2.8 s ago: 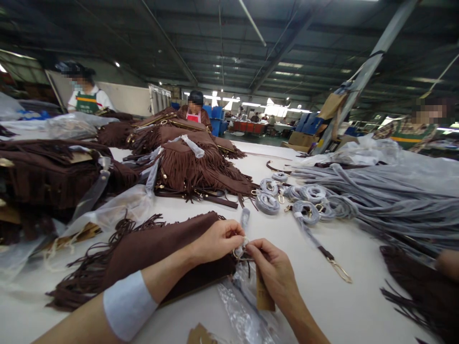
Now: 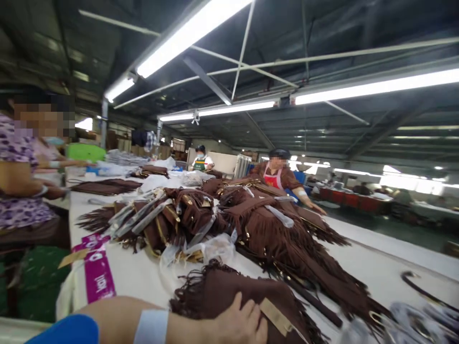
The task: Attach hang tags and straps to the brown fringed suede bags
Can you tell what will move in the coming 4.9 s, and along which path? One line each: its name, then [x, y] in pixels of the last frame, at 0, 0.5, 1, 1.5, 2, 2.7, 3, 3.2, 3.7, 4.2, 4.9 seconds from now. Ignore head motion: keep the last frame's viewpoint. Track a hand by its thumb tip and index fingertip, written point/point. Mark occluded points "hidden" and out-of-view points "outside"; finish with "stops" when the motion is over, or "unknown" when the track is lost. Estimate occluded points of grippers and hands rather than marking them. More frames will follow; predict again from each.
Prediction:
brown fringed suede bag: [240, 304] [212, 185] [205, 192] [196, 200] stops
left hand: [260, 342]/[266, 330] [209, 172]/[206, 172] unknown

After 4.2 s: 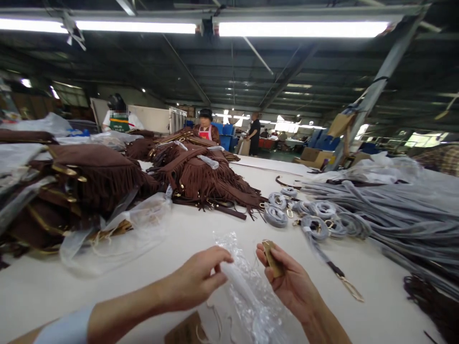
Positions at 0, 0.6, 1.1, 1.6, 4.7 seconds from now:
clear plastic bag: [247, 291] [261, 298] [237, 284] [235, 286] [218, 242]
left hand: [225, 289]/[237, 271] [245, 252]/[244, 259] [258, 259]/[251, 262] [239, 267]/[234, 276] [241, 259]/[242, 256]
right hand: [265, 250]/[265, 243] [273, 252]/[272, 242] [257, 255]/[248, 257] [246, 267]/[248, 275] [300, 240]/[275, 232]

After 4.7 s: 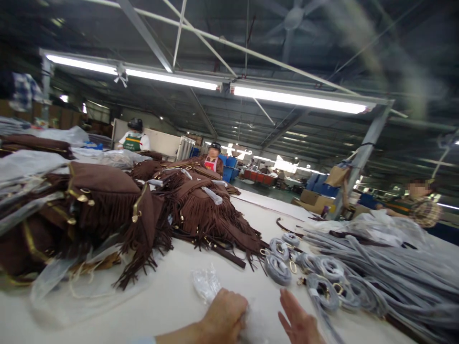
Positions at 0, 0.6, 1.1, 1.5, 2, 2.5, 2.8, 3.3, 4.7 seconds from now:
clear plastic bag: [219, 294] [233, 297] [227, 294] [288, 313] stops
coiled strap in grey wrap: [278, 269] [278, 269] [278, 269] [278, 269] [278, 269] [286, 273] [274, 307] [262, 288] [254, 295]
left hand: [240, 320]/[241, 315] [244, 310]/[243, 316] [240, 314]/[241, 317] [253, 333]/[276, 301] [269, 318]/[270, 338] [287, 291]/[287, 284] [291, 300]/[284, 299] [295, 322]/[292, 324] [277, 268]/[281, 275]
right hand: [310, 305]/[281, 289] [297, 305]/[276, 289] [319, 306]/[288, 290] [336, 306]/[302, 285] [283, 313]/[276, 313] [312, 315]/[309, 329] [324, 321]/[319, 323] [334, 316]/[330, 327] [323, 309]/[318, 301]

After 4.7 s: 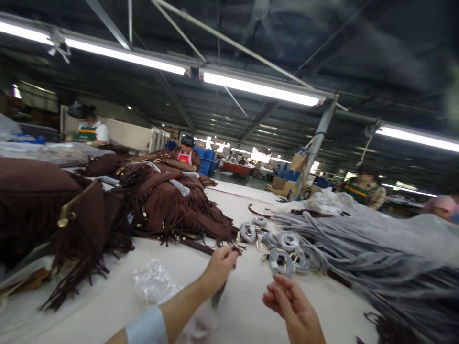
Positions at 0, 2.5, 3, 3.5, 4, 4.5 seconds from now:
brown fringed suede bag: [86, 227] [86, 227] [84, 239] [200, 212] [200, 280] [186, 278]
coiled strap in grey wrap: [219, 290] hidden hidden outside stops

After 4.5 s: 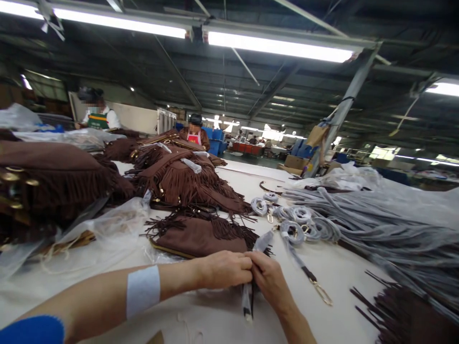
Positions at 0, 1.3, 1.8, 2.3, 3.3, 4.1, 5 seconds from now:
brown fringed suede bag: [201, 239] [216, 248] [225, 258] [235, 252] [229, 251] [230, 253] [233, 260]
right hand: [250, 259]/[244, 264] [249, 260]/[244, 268] [245, 264]/[240, 274] [239, 258]/[233, 263] [231, 248]/[235, 260] [237, 245]/[236, 253] [243, 253]/[240, 260]

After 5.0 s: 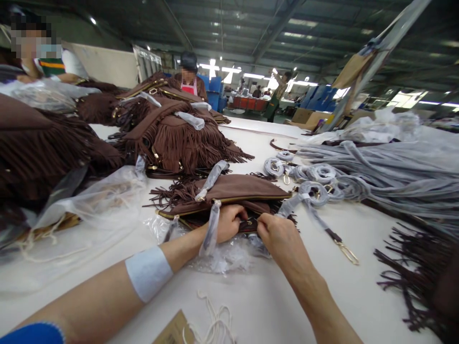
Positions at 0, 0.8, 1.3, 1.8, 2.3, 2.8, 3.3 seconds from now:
brown fringed suede bag: [245, 225] [246, 224] [243, 221] [243, 221] [243, 215] [236, 205] [240, 219]
right hand: [262, 222]/[258, 229] [260, 223]/[258, 233] [256, 219]/[251, 228] [255, 216]/[252, 223] [239, 194]/[240, 190] unknown

